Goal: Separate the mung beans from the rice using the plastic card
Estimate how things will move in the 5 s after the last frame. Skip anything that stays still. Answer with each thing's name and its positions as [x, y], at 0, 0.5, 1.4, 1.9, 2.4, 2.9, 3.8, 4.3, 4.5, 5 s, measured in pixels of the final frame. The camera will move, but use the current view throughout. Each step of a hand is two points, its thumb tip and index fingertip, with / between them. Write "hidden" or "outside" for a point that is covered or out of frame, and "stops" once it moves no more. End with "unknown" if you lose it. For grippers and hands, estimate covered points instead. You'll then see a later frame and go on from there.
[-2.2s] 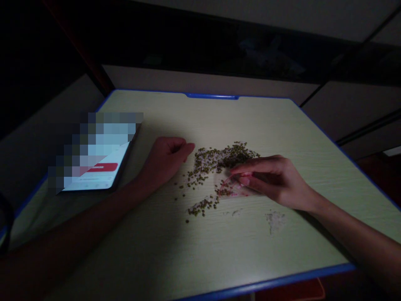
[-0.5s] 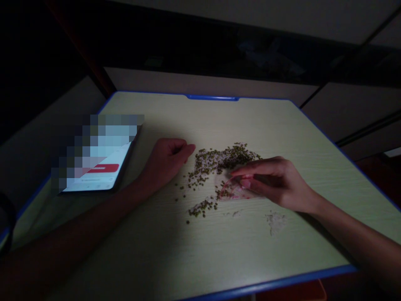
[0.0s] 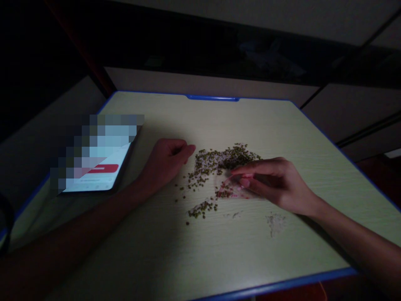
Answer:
clear pink plastic protractor card: [237, 186] [235, 186] [234, 189] [239, 196] [237, 200] [232, 201] [248, 214] [308, 206] [297, 213] [253, 223]
small pile of white rice: [275, 223] [275, 223] [275, 223] [275, 223] [275, 223] [275, 223] [275, 223] [275, 223] [275, 223] [243, 230]
right hand: [240, 183]/[228, 178] [241, 182]/[228, 178] [237, 182]/[225, 182] [243, 190]/[228, 190] [239, 191]/[226, 191] [235, 193]/[220, 193] [251, 204]/[236, 205] [315, 199]/[316, 192] [305, 207]/[302, 197] [259, 215]/[255, 203]

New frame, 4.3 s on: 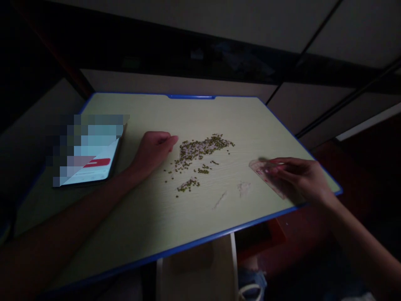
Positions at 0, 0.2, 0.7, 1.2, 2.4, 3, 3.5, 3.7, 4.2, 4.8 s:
clear pink plastic protractor card: [266, 176] [258, 181] [227, 192] [210, 197] [219, 160] [213, 166] [213, 174] [217, 168] [212, 172] [212, 169]
small pile of white rice: [244, 190] [244, 190] [220, 198] [208, 210] stops
right hand: [269, 170]/[271, 165] [262, 175]/[262, 170] [230, 185]/[228, 178] [210, 192]/[204, 182] [218, 159]/[213, 149] [214, 166]/[204, 157] [212, 171]/[204, 168] [218, 168]/[208, 162] [213, 170]/[205, 167] [212, 166]/[204, 161]

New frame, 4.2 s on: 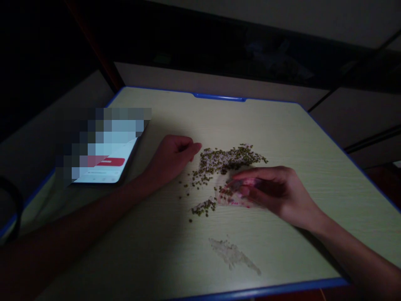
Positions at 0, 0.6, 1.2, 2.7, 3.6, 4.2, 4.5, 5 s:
clear pink plastic protractor card: [239, 193] [239, 189] [231, 190] [243, 207] [235, 199] [238, 216] [239, 202] [237, 213]
right hand: [241, 191]/[230, 184] [241, 187]/[230, 177] [235, 188]/[224, 181] [246, 202]/[234, 199] [238, 195]/[224, 190] [239, 208]/[226, 208] [239, 199]/[229, 194] [240, 208]/[227, 204]

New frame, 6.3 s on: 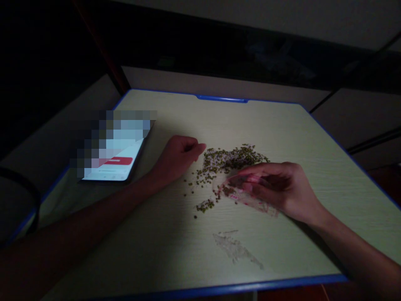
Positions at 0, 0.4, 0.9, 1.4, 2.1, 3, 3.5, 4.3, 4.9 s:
clear pink plastic protractor card: [251, 193] [249, 192] [245, 194] [236, 191] [239, 203] [231, 213] [233, 208] [244, 197] [242, 195]
right hand: [243, 188]/[235, 182] [242, 187]/[232, 182] [241, 189]/[232, 184] [234, 189]/[224, 182] [239, 197]/[228, 196] [235, 209]/[218, 205] [236, 202]/[220, 197] [244, 195]/[230, 187] [243, 195]/[230, 186]

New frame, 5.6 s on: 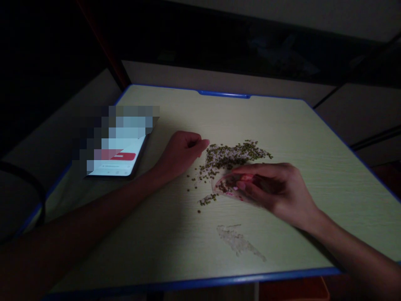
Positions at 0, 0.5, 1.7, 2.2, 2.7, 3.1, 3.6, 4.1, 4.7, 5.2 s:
clear pink plastic protractor card: [239, 186] [245, 191] [239, 192] [234, 205] [243, 194] [244, 189] [243, 189] [238, 192] [237, 191] [233, 185]
right hand: [239, 186]/[226, 175] [244, 188]/[231, 183] [240, 189]/[227, 183] [237, 200]/[222, 198] [242, 191]/[231, 184] [244, 187]/[232, 179] [242, 187]/[231, 177] [239, 190]/[226, 184] [238, 188]/[224, 181] [234, 186]/[222, 177]

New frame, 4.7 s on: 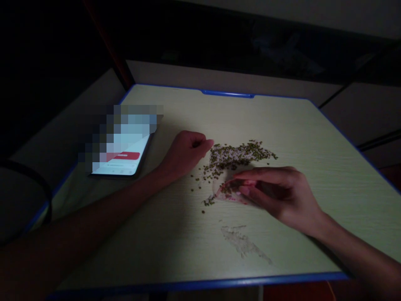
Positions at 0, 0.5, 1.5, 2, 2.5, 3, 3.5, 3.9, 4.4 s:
clear pink plastic protractor card: [241, 191] [237, 186] [242, 196] [240, 206] [241, 192] [236, 200] [237, 195] [235, 201] [232, 207]
right hand: [242, 189]/[228, 181] [238, 186]/[226, 177] [244, 193]/[233, 187] [243, 199]/[229, 198] [242, 190]/[230, 184] [237, 195]/[222, 189] [238, 191]/[224, 185] [237, 197]/[222, 189] [234, 203]/[220, 199]

